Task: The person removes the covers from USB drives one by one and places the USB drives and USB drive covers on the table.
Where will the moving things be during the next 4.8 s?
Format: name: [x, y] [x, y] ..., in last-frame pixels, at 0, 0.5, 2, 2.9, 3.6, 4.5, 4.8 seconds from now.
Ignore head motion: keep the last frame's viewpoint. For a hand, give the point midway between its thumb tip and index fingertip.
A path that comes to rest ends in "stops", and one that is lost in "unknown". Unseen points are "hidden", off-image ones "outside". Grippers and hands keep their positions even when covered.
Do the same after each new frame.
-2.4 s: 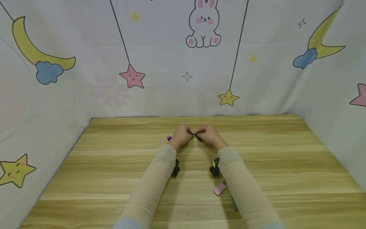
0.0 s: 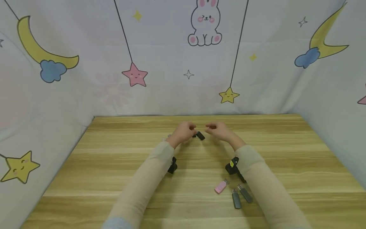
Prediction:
left hand: [194, 128] [199, 133] [230, 155] [232, 161] [234, 165] [234, 167] [234, 168]
right hand: [202, 127] [208, 131] [235, 158] [236, 168] [235, 172] stops

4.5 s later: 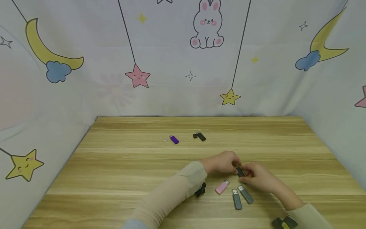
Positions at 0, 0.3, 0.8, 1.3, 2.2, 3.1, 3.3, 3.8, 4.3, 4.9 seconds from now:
black USB drive: [241, 174] [241, 173] [241, 173] [241, 173] [240, 172] [238, 167] [235, 166] [227, 169] [221, 171] [219, 175]
black USB cap: [238, 169] [237, 168] [237, 168] [237, 168] [236, 168] [233, 163] [231, 163] [222, 166] [215, 169] [213, 174]
left hand: [235, 168] [234, 169] [234, 171] [233, 171] [232, 171] [230, 165] [228, 165] [220, 168] [214, 171] [211, 176]
right hand: [235, 174] [234, 174] [235, 174] [234, 175] [234, 174] [232, 166] [230, 166] [221, 168] [215, 171] [212, 177]

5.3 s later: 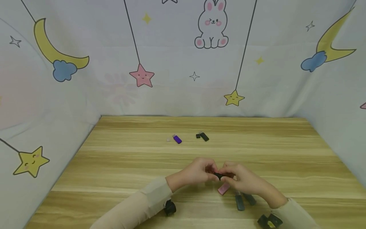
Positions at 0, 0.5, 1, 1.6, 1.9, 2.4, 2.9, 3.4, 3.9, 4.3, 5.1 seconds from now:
black USB drive: [222, 176] [223, 176] [223, 176] [224, 176] [224, 174] [227, 164] [232, 150] [235, 138] [240, 129] [241, 125] [235, 124]
black USB cap: [217, 174] [217, 175] [217, 174] [216, 174] [216, 170] [216, 160] [218, 147] [222, 133] [224, 125] stops
left hand: [214, 176] [214, 177] [215, 176] [213, 175] [213, 172] [214, 162] [216, 148] [220, 134] [222, 127] [224, 124] [222, 123]
right hand: [214, 177] [215, 177] [215, 177] [215, 175] [216, 173] [221, 163] [226, 150] [230, 138] [233, 127] [235, 122] [230, 120]

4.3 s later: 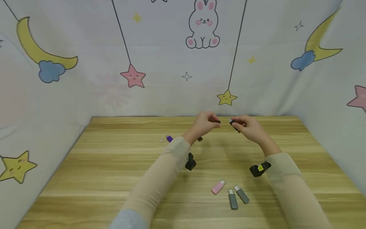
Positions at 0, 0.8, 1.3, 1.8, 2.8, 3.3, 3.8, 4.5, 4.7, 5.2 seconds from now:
black USB drive: [234, 125] [228, 123] [226, 126] [225, 129] [224, 134] stops
black USB cap: [218, 122] [217, 122] [218, 125] [218, 130] [219, 135] stops
left hand: [217, 123] [215, 123] [214, 126] [215, 130] [215, 134] stops
right hand: [227, 121] [223, 120] [221, 123] [219, 126] [219, 131] stops

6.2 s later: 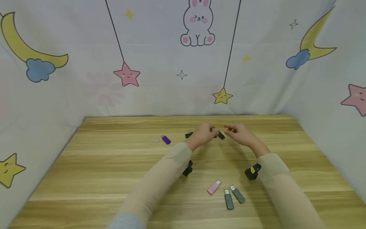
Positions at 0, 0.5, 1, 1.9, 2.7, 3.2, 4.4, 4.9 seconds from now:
left hand: [213, 129] [218, 139] [228, 153] [233, 176] [232, 183] [231, 184] [228, 187] [228, 187]
right hand: [221, 128] [226, 136] [234, 150] [236, 180] [232, 188] [230, 190] stops

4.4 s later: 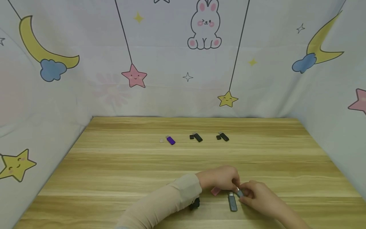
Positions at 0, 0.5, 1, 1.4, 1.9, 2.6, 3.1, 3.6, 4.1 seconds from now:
gray USB drive: [240, 193] [240, 193] [241, 192] [241, 188] [235, 188] [219, 204] [212, 214] [211, 218] [211, 220]
left hand: [232, 189] [232, 188] [232, 189] [233, 185] [226, 186] [211, 203] [205, 213] [203, 217] [203, 219]
right hand: [234, 193] [233, 194] [234, 193] [234, 188] [227, 188] [212, 204] [206, 215] [205, 218] [204, 219]

